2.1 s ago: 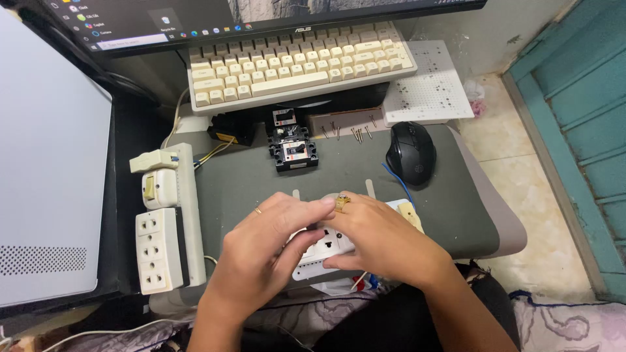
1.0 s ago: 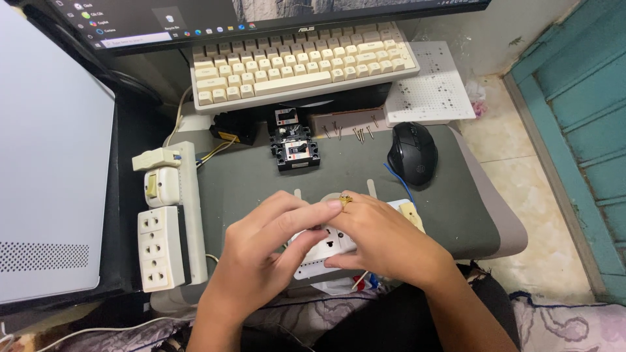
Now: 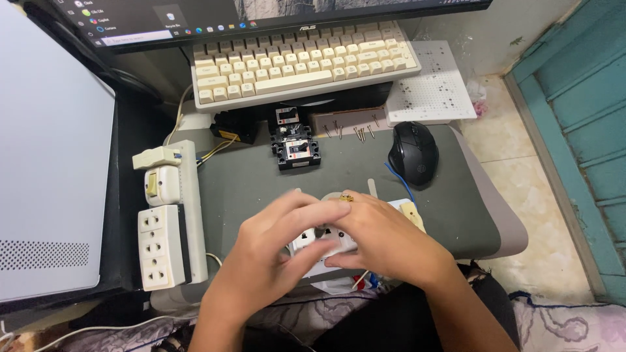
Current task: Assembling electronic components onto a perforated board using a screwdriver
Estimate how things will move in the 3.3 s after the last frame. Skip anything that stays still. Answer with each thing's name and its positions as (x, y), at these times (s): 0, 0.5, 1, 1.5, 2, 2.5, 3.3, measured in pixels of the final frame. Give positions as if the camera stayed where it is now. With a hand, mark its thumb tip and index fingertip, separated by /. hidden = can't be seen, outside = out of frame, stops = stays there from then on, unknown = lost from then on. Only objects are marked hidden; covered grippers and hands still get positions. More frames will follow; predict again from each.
blue-handled screwdriver: hidden hidden hidden (302, 210) hidden hidden (308, 232)
left hand: (334, 240)/(342, 212) (333, 225)/(334, 201) (330, 225)/(337, 202) (309, 216)/(320, 215) (304, 200)/(327, 218) (316, 218)/(327, 234) (322, 265)/(302, 234)
right hand: (329, 263)/(320, 228) (328, 265)/(322, 226) (329, 268)/(325, 227) (330, 268)/(327, 233) (331, 266)/(339, 240) (330, 269)/(330, 242) (343, 263)/(327, 224)

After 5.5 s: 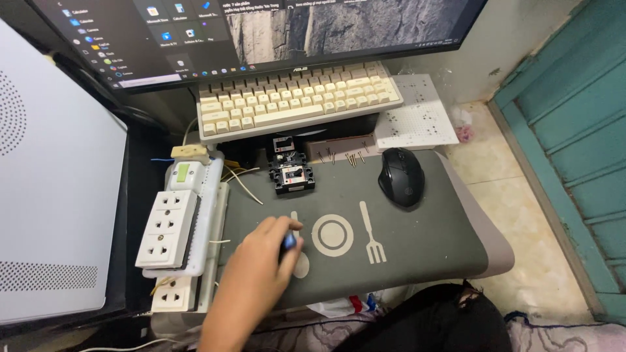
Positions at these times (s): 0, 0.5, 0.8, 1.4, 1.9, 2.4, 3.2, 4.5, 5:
blue-handled screwdriver: (289, 242) (297, 234) (297, 233) (297, 233) (296, 234) (270, 226) (265, 222) (276, 249) (275, 247)
white perforated board: (414, 112) (414, 112) (418, 114) (438, 113) (476, 116) (368, 233) (337, 252) stops
black circuit breaker with white label: (293, 177) (293, 177) (293, 177) (293, 177) (293, 177) (293, 177) (293, 177) (283, 246) (289, 251)
left hand: (299, 245)/(299, 234) (302, 241)/(301, 231) (302, 242)/(301, 232) (302, 243)/(301, 231) (302, 242)/(301, 231) (291, 218)/(290, 211) (280, 221)/(271, 212) (298, 279)/(284, 222) (293, 282)/(291, 230)

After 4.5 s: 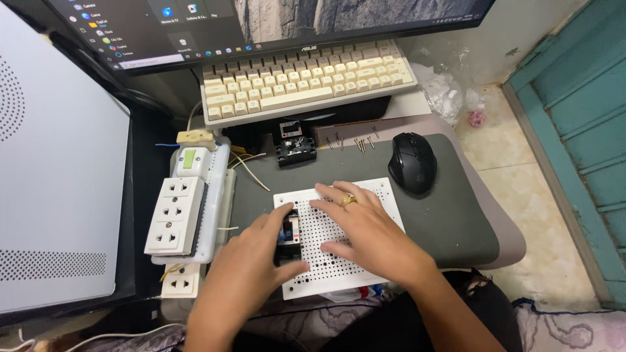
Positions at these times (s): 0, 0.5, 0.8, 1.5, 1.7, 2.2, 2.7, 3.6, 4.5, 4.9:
blue-handled screwdriver: (283, 235) (281, 233) (279, 230) (280, 231) (280, 231) (274, 219) (275, 217) (276, 217) (278, 258) (283, 259)
black circuit breaker with white label: (290, 233) (296, 237) (296, 236) (300, 246) stops
long metal screw: hidden hidden (366, 143) (366, 143) (366, 143) (366, 143) (369, 150) (365, 167) hidden hidden
left hand: (305, 265)/(290, 207) (299, 268)/(298, 216) (303, 252)/(297, 219) (300, 246)/(296, 229) (301, 246)/(297, 228) (296, 225)/(293, 211) (297, 222)/(295, 210) (295, 222)/(295, 212) (300, 264)/(299, 259) (299, 267)/(300, 263)
right hand: (326, 251)/(313, 207) (316, 263)/(301, 211) (310, 264)/(296, 220) (318, 274)/(304, 231) (316, 276)/(305, 231) (377, 167)/(372, 150) (376, 164)/(375, 155) (371, 166)/(369, 166) (317, 273)/(290, 220) (305, 277)/(292, 222)

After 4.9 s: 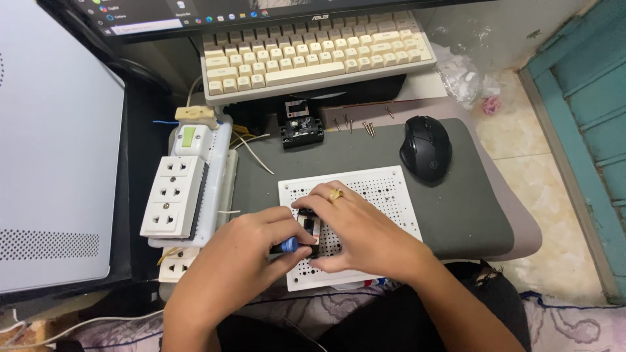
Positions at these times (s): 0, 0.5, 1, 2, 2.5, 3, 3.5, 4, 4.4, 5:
blue-handled screwdriver: (288, 245) (289, 242) (292, 243) (291, 247) (289, 237) (289, 242) (300, 241) hidden hidden hidden
black circuit breaker with white label: (309, 230) (314, 215) (311, 217) (308, 223) (309, 228) (311, 222) hidden hidden hidden hidden
left hand: (304, 254)/(306, 249) (307, 244)/(310, 235) (307, 247)/(303, 241) (304, 257)/(302, 255) (310, 246)/(295, 247) (314, 241)/(302, 230) (325, 239)/(314, 232) (324, 240)/(339, 220) (316, 244)/(337, 231) (314, 255)/(339, 242)
right hand: (310, 264)/(298, 207) (316, 251)/(303, 199) (315, 251)/(300, 199) (315, 259)/(297, 209) (316, 264)/(296, 216) (318, 261)/(297, 219) (315, 259)/(301, 220) (316, 257)/(299, 218) stops

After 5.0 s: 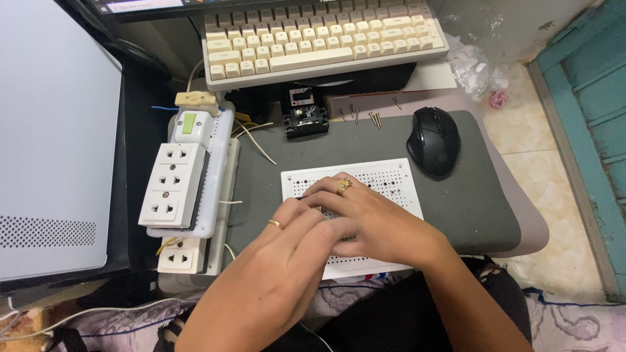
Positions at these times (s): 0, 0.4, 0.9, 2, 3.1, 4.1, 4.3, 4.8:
white perforated board: (352, 219) (352, 219) (352, 219) (352, 219) (352, 219) (358, 267) (352, 267) (308, 247)
black circuit breaker with white label: hidden hidden hidden (324, 232) hidden (319, 235) (331, 216) (337, 176)
left hand: (321, 249)/(347, 236) (324, 256)/(345, 231) (316, 257)/(354, 217) (321, 245)/(345, 204) (327, 240)/(346, 207) (319, 264)/(298, 241) (317, 240)/(312, 215) (317, 196)/(331, 165)
right hand: (322, 248)/(305, 214) (317, 251)/(306, 214) (315, 250)/(303, 217) (317, 254)/(305, 210) (320, 253)/(303, 207) (351, 195)/(344, 187) (361, 198)/(355, 169) (381, 204)/(379, 199)

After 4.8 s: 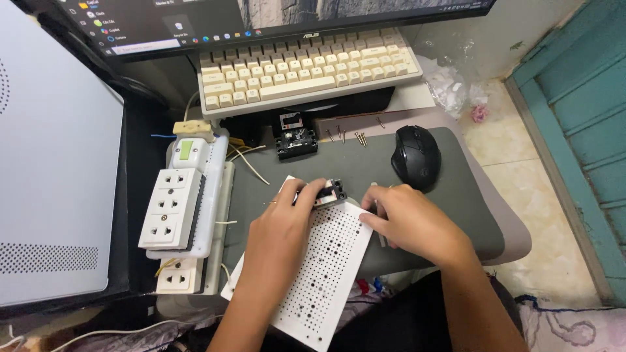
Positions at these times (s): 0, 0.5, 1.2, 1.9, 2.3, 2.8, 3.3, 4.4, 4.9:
blue-handled screwdriver: hidden hidden hidden (293, 214) (293, 214) (298, 213) hidden (312, 244) (311, 218)
white perforated board: (301, 262) (308, 261) (308, 225) (313, 235) (313, 235) (313, 235) (314, 231) (310, 226) (316, 224)
black circuit breaker with white label: (326, 194) (327, 214) (344, 199) (344, 199) (344, 199) (344, 199) (347, 200) (341, 200) (341, 200)
long metal screw: (364, 139) (364, 139) (364, 139) (364, 139) (366, 141) (366, 151) hidden hidden (362, 186)
left hand: (308, 213)/(320, 184) (298, 222)/(319, 187) (326, 296)/(316, 236) (309, 219)/(299, 200) (309, 217)/(300, 202) (314, 217)/(306, 203) (353, 228)/(341, 182) (299, 285)/(330, 225) (339, 237)/(323, 216)
right hand: (369, 219)/(367, 214) (371, 213)/(377, 224) (386, 214)/(393, 229) (390, 166)/(375, 134) (394, 173)/(361, 144) (365, 168)/(369, 164) (366, 162)/(362, 158) (360, 165)/(361, 162) (364, 187)/(374, 182)

